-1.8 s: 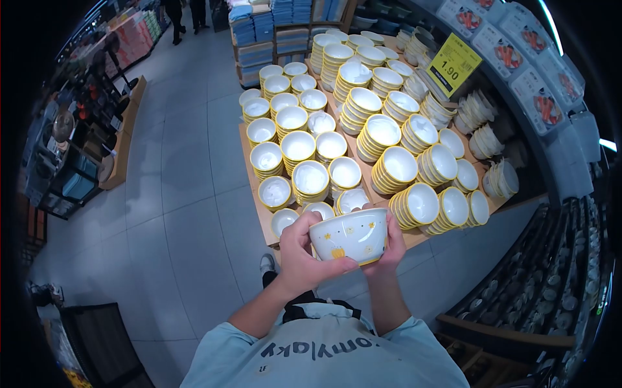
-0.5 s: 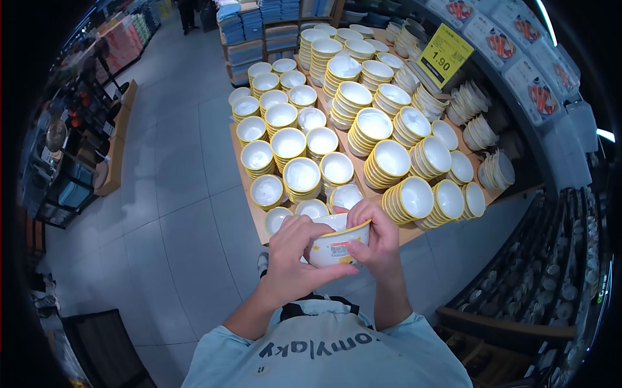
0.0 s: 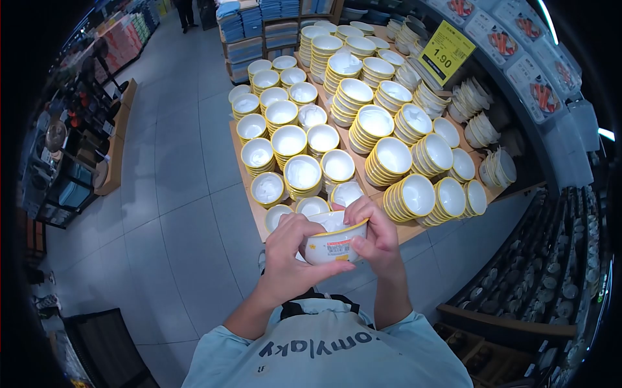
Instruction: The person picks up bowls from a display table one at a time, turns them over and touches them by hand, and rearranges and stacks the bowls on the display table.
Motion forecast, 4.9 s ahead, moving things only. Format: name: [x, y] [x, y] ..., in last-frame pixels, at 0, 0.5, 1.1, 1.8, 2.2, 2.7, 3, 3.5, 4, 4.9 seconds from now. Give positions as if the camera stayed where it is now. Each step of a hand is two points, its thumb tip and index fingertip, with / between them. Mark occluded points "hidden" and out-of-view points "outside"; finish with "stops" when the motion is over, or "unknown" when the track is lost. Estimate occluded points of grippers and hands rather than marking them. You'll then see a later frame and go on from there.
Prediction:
small white bowl with yellow rim: [335, 240] [335, 242] [333, 256] [310, 251] [275, 234] [279, 222] stops
left hand: [346, 266]/[322, 238] [347, 264]/[324, 237] [324, 258]/[325, 240] [299, 258]/[298, 232] [266, 233]/[263, 221] [265, 223]/[263, 222] [264, 218]/[262, 217] [268, 219]/[264, 218] [266, 213]/[263, 218] [250, 220]/[250, 223]
right hand: [350, 241]/[355, 228] [360, 232]/[355, 232] [326, 284]/[334, 276] [299, 272]/[309, 231] [262, 245]/[272, 215] [260, 223]/[272, 212] [262, 221]/[273, 210] [265, 223]/[273, 217] [265, 220]/[272, 216] [344, 199]/[349, 207]

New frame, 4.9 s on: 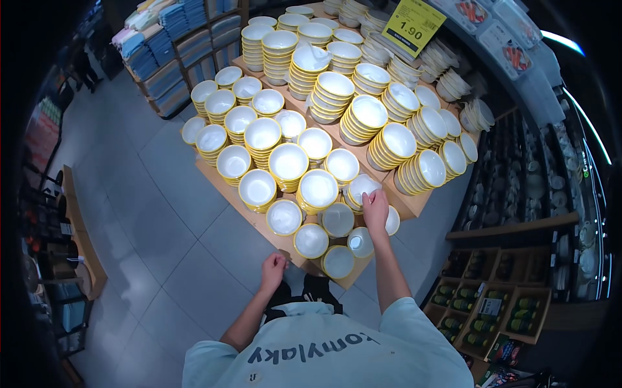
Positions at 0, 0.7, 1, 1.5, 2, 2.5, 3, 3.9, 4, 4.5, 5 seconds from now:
left hand: [284, 257]/[285, 260] [273, 261]/[275, 262] [271, 263]/[273, 263] [270, 263]/[273, 264] [275, 265]/[278, 265] [280, 270]/[282, 271] [245, 296]/[243, 296] [158, 262]/[160, 263] [161, 259]/[164, 259] [179, 201]/[180, 203] [184, 147]/[186, 142]
right hand: [366, 196]/[372, 201] [343, 189]/[332, 150] [345, 187]/[333, 150] [347, 184]/[332, 150] [349, 177]/[337, 144] [377, 262]/[379, 256] [341, 271]/[341, 267] [198, 177]/[203, 177] [221, 163]/[229, 148] [240, 143]/[257, 110] [242, 134]/[262, 103]

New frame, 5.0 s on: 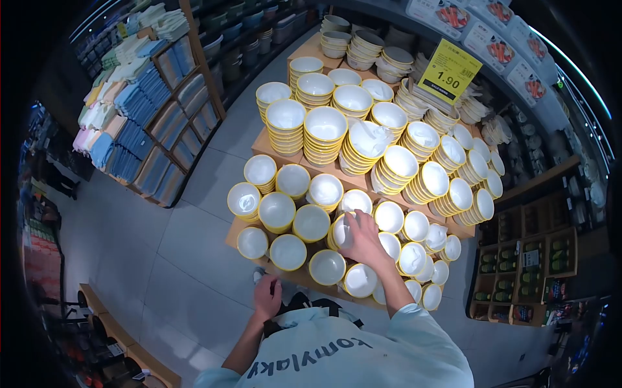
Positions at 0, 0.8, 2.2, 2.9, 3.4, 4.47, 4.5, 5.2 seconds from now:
yellow-rimmed flower bowl: [349, 232] [325, 230] [308, 242] [320, 236] [304, 261] [275, 252] stops
left hand: [279, 283]/[277, 277] [287, 206]/[326, 204] [287, 229]/[304, 212] [308, 241]/[309, 227] [301, 275]/[301, 246] [262, 266]/[260, 259] stops
right hand: [343, 251]/[349, 213] [332, 246]/[345, 242] [332, 242]/[331, 243] [312, 268]/[317, 264] [301, 290]/[298, 242] [279, 272]/[270, 237] stops

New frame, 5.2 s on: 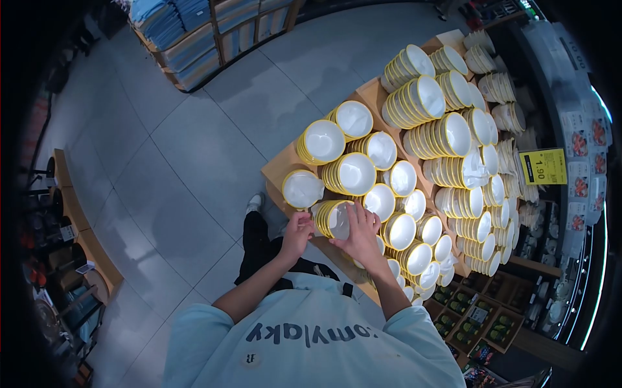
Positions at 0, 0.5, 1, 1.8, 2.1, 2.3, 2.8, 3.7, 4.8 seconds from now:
yellow-rimmed flower bowl: [344, 221] [348, 222] [362, 225] stops
yellow-rimmed flower bowl: [401, 231] [401, 231] [401, 231] [411, 236] [406, 239] [426, 247] [440, 264] [442, 269] [429, 270]
left hand: [310, 224]/[309, 215] [311, 226]/[310, 217] [318, 229]/[318, 220] [370, 249]/[369, 223] [410, 234]/[409, 219] [428, 232]/[430, 235] [468, 285]/[456, 261] [459, 281]/[459, 265] [452, 281]/[441, 265]
right hand: [334, 242]/[349, 205] [335, 243]/[350, 206] [388, 245]/[414, 217] [399, 253]/[427, 221] [407, 278]/[445, 246] [434, 283]/[449, 275] [488, 267]/[469, 260] [478, 270]/[474, 272] [471, 275]/[463, 276]

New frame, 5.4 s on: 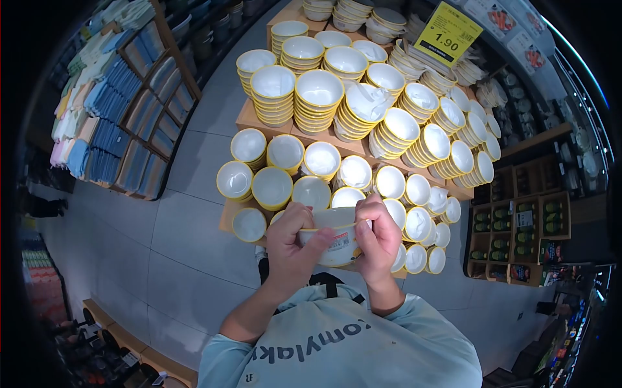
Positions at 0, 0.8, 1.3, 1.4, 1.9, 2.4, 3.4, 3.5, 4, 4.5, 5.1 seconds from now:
yellow-rimmed flower bowl: [331, 238] [315, 237] [297, 238] [297, 239] [290, 239] [271, 230] [223, 176] [223, 175] [227, 178] stops
left hand: [336, 233]/[308, 239] [272, 240]/[291, 226] [281, 253]/[282, 222] [280, 254]/[281, 221] [276, 251]/[274, 223] [257, 239]/[259, 212] [205, 190]/[198, 173] [214, 194]/[202, 172] [225, 198]/[211, 169] [227, 198]/[214, 170] [214, 204]/[197, 180]
right hand: [354, 224]/[355, 225] [317, 258]/[328, 251] [297, 275]/[303, 217] [297, 276]/[301, 215] [288, 268]/[286, 218] [269, 259]/[263, 218] [215, 195]/[223, 154] [216, 193]/[225, 154] [219, 194]/[225, 158] [221, 195]/[227, 159] [297, 201]/[311, 187]

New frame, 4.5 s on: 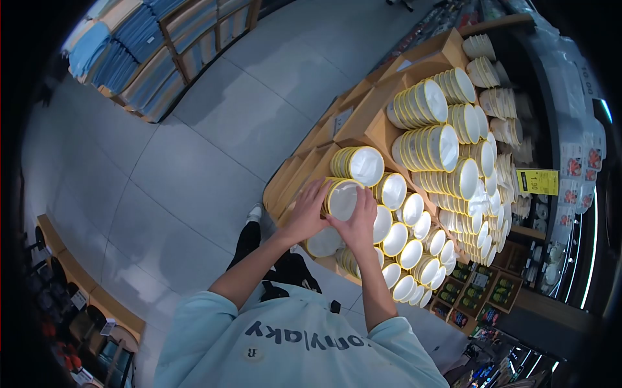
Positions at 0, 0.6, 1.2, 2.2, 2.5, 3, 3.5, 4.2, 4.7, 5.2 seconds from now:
yellow-rimmed flower bowl: [411, 254] [411, 254] [412, 254] [440, 274] [443, 292] [437, 294] [436, 285] [434, 283] stops
left hand: [330, 220]/[329, 182] [316, 224]/[304, 186] [370, 242]/[375, 230] [435, 293]/[455, 259] [447, 309]/[452, 276] [442, 316]/[447, 289] [442, 300]/[445, 278] [449, 289]/[440, 274] [446, 279]/[438, 270] [446, 281]/[434, 269]
right hand: [331, 218]/[360, 188] [395, 251]/[413, 245] [399, 259]/[403, 255] [450, 292]/[450, 281] [466, 304]/[459, 301] [461, 296]/[452, 306] [451, 293]/[444, 299] [447, 290]/[442, 293] stops

